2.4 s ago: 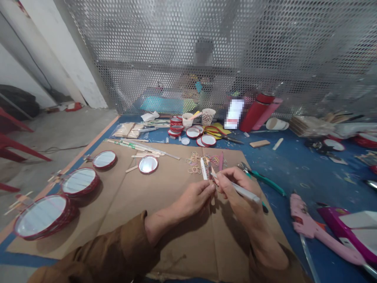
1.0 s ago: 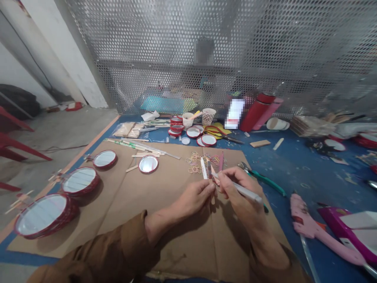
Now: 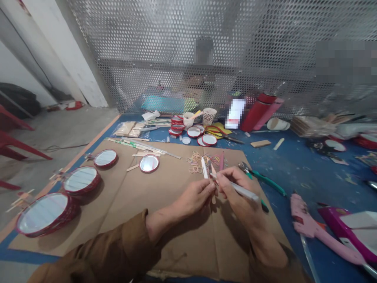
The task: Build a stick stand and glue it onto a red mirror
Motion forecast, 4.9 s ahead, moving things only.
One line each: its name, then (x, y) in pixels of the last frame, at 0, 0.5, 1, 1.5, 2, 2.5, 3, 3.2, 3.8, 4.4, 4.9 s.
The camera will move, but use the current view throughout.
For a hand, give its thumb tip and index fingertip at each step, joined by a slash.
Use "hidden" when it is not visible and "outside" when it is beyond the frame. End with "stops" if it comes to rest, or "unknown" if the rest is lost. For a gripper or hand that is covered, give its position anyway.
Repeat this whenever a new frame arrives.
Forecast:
white marker pen: (236, 188) (238, 187) (237, 187) (236, 187) (237, 187) (239, 186) (242, 188) (241, 188) (244, 186) (242, 184) (241, 183)
right hand: (219, 173)/(219, 181) (220, 171)/(220, 180) (220, 171)/(219, 179) (219, 172)/(219, 181) (219, 171)/(219, 179) (221, 170)/(220, 179) (221, 170)/(220, 180) (220, 171)/(220, 180) (224, 169)/(224, 176) (232, 170)/(227, 178) (230, 170)/(226, 178)

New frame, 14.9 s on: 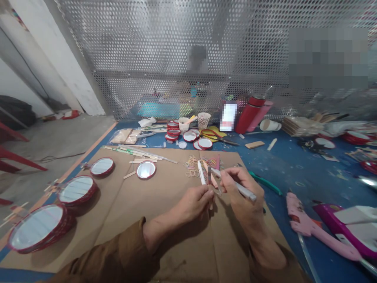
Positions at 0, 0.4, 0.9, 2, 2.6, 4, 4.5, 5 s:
white marker pen: (235, 184) (234, 184) (235, 185) (233, 185) (234, 184) (225, 177) (219, 170) (224, 167)
dark-coloured wooden craft stick: (210, 178) (209, 178) (209, 178) (208, 178) (209, 178) (193, 162) (198, 163) (201, 167)
left hand: (215, 190)/(211, 204) (215, 190)/(211, 204) (214, 190)/(211, 204) (214, 189)/(211, 203) (213, 189)/(211, 203) (197, 170)/(196, 178) (199, 176)/(195, 184) (201, 179)/(198, 184)
right hand: (223, 171)/(222, 178) (224, 171)/(222, 178) (224, 172)/(223, 180) (223, 172)/(221, 180) (222, 172)/(222, 179) (210, 166)/(210, 169) (208, 160)/(207, 161) (210, 155)/(210, 159)

